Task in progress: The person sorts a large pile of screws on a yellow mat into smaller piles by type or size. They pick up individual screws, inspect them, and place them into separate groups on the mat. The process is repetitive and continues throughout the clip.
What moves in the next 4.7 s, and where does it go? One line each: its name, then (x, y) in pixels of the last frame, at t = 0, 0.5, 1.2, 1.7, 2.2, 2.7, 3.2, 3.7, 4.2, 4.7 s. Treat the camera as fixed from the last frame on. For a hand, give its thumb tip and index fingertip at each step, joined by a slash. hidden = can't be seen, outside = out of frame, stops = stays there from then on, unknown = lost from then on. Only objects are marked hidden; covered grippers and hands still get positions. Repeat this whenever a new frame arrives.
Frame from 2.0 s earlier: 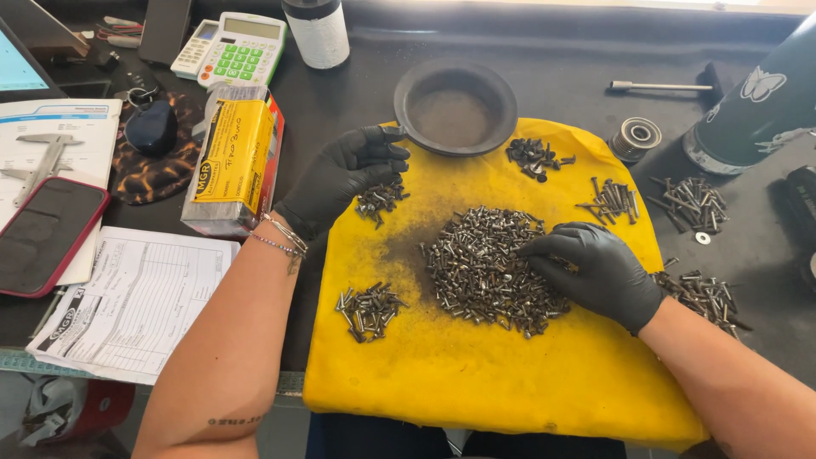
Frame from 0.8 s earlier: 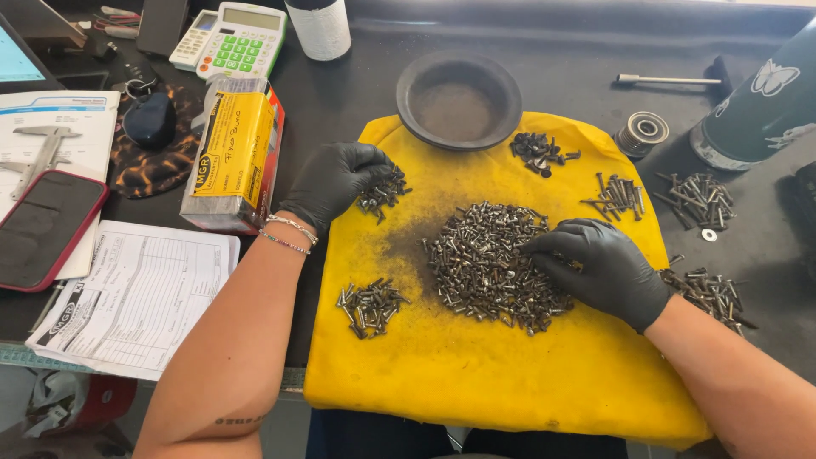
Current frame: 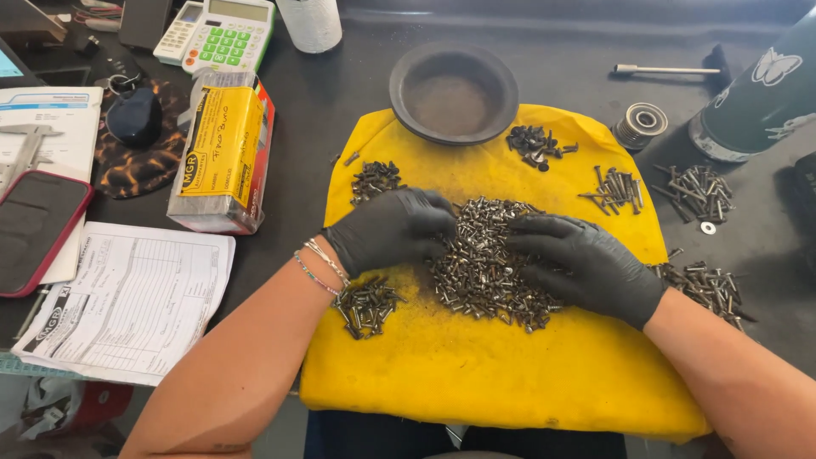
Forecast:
left hand: (447, 249)/(457, 236) (447, 233)/(460, 232) (461, 248)/(468, 247) (430, 262)/(443, 257) (437, 269)/(437, 266) (469, 294)/(490, 251) (477, 268)/(482, 236) (478, 273)/(493, 235) (487, 295)/(504, 247) (490, 290)/(505, 243)
right hand: (522, 276)/(509, 245) (517, 294)/(507, 262) (511, 303)/(501, 273) (518, 292)/(515, 272) (540, 261)/(551, 257) (524, 300)/(512, 267) (528, 281)/(523, 251) (528, 266)/(515, 228) (532, 254)/(524, 215) (523, 252)/(521, 225)

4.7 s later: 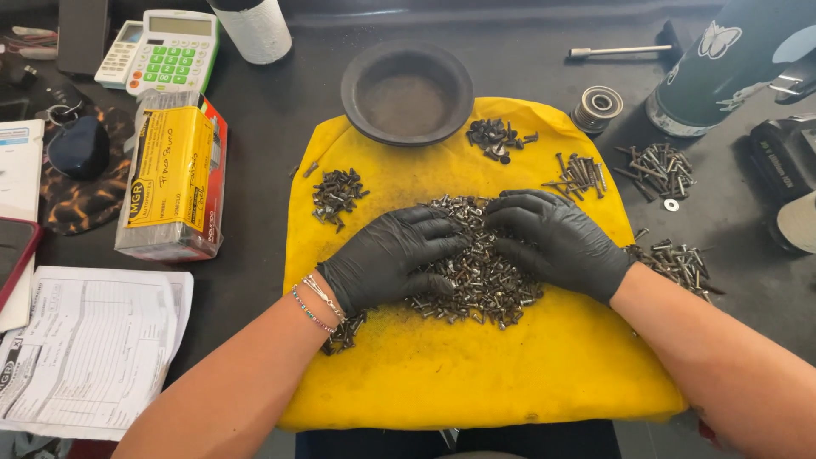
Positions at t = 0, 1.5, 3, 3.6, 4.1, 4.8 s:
white printed paper forms: (87, 351) (38, 344) (92, 284) stops
left hand: (459, 292)/(471, 242) (144, 334)/(119, 305) (451, 241)/(456, 206) (457, 264)/(460, 257) (457, 240)/(468, 232) (437, 238)/(446, 245)
right hand: (492, 249)/(488, 222) (499, 235)/(500, 222) (605, 251)/(597, 241) (526, 277)/(529, 259) (514, 267)/(502, 233) (508, 271)/(494, 254)

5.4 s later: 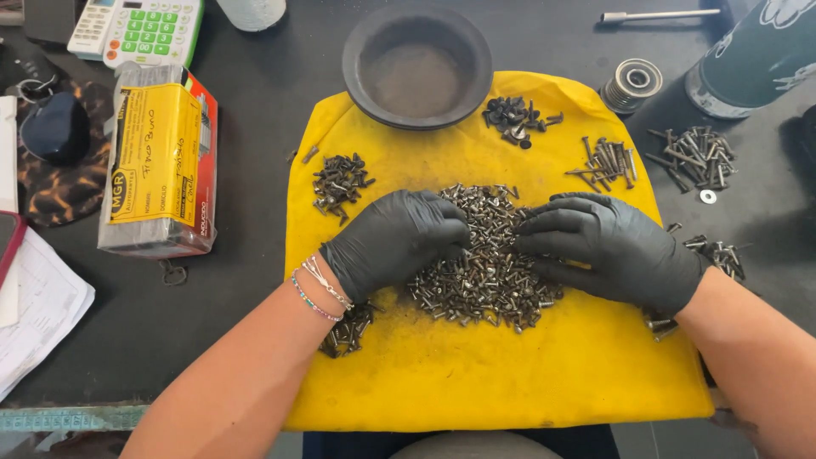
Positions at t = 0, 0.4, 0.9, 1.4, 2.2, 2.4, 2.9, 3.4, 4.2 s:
short white wire: hidden hidden hidden (506, 269) (509, 264) (510, 262) (524, 258) (526, 251) (523, 271)
left hand: (465, 252)/(454, 251) (466, 218)/(430, 218) (468, 249)/(458, 249) (505, 271)/(515, 259) (507, 272)/(514, 259) (508, 268)/(516, 257) (523, 259)/(523, 248) (511, 248)/(512, 235) (516, 247)/(518, 226)
right hand: (530, 271)/(511, 246) (524, 275)/(508, 247) (534, 262)/(530, 240) (505, 293)/(510, 266) (516, 275)/(522, 269) (517, 283)/(524, 272) (530, 281)/(540, 272) (545, 264)/(555, 264) (538, 300)/(551, 309)

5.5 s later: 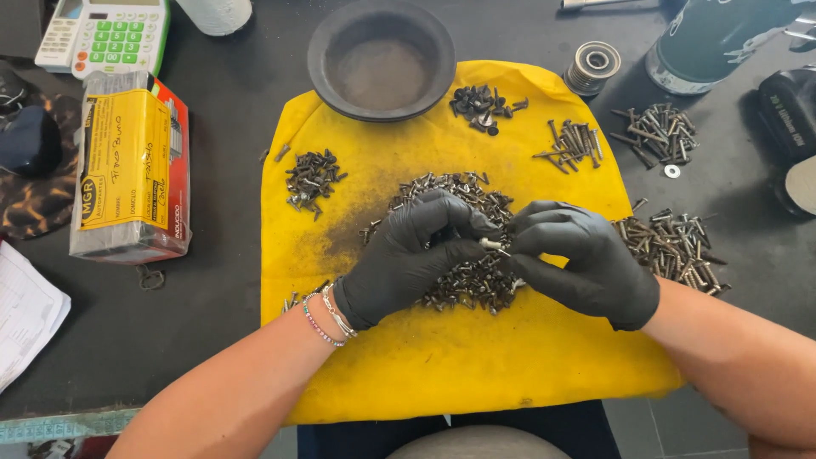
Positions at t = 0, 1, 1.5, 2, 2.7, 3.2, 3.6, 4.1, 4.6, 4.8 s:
short white wire: (501, 251) (644, 170) (632, 165) (615, 127) (626, 95) hidden hidden hidden hidden hidden
small silver screw: (488, 242) (467, 221) (455, 201) (442, 188) (444, 187) (437, 178) (411, 164) (386, 178) hidden hidden
left hand: (482, 251)/(486, 231) (456, 227)/(460, 210) (445, 207)/(444, 193) (433, 194)/(429, 182) (434, 196)/(430, 181) (425, 184)/(423, 170) (408, 172)/(406, 159) (383, 173)/(386, 160) (370, 191)/(397, 175) (377, 186)/(378, 178)
right hand: (504, 265)/(521, 262) (686, 152)/(665, 119) (640, 175)/(628, 158) (625, 117)/(633, 109) (645, 108)/(663, 38) (642, 107)/(655, 29) (599, 122)/(594, 111) (585, 148)/(574, 134) (583, 156)/(572, 143) (581, 157)/(571, 145)

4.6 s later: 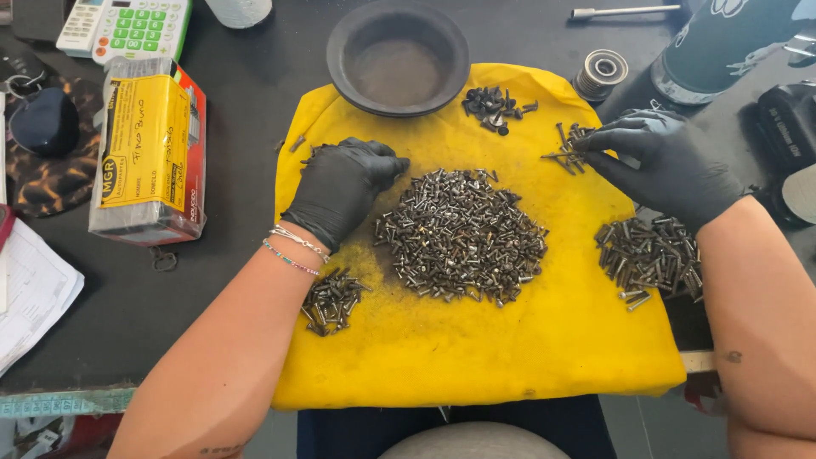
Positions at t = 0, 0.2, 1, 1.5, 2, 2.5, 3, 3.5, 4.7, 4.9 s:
left hand: (381, 186)/(408, 171) (388, 181)/(389, 173) (324, 158)/(330, 146) (317, 154)/(322, 149) (297, 158)/(305, 156) (352, 170)/(348, 155) (445, 237)/(452, 222) (429, 198)/(425, 198) (397, 223)/(406, 219) (362, 178)/(368, 166)
right hand: (589, 158)/(578, 146) (588, 160)/(578, 148) (587, 159)/(576, 147) (586, 161)/(575, 147) (584, 161)/(576, 148) (566, 176)/(551, 164) (496, 259)/(476, 233) (500, 254)/(481, 226) (513, 242)/(494, 218) (513, 242)/(495, 220)

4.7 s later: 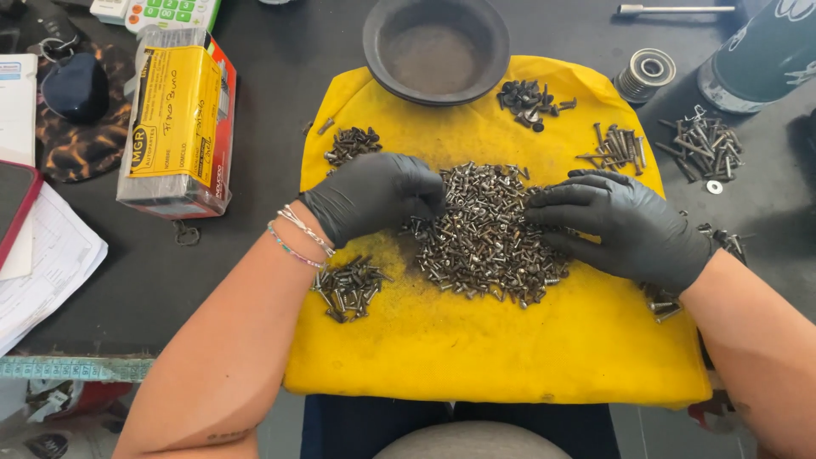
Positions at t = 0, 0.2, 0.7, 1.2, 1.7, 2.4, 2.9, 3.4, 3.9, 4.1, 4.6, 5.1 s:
left hand: (424, 215)/(434, 211) (393, 166)/(399, 155) (391, 189)/(395, 180) (414, 228)/(409, 224) (369, 147)/(368, 137) (396, 224)/(401, 207) (372, 155)/(373, 139) (475, 192)/(467, 191) (455, 174)/(454, 172) (466, 204)/(475, 200) (496, 234)/(495, 193) (492, 214)/(490, 198)
right hand: (544, 243)/(526, 217) (544, 243)/(526, 219) (544, 243)/(525, 218) (544, 240)/(527, 216) (545, 242)/(527, 216) (546, 241)/(525, 211) (556, 224)/(537, 176) (560, 219)/(543, 182) (550, 217)/(539, 193) (552, 222)/(544, 200) (528, 254)/(523, 211) (526, 261)/(522, 220)

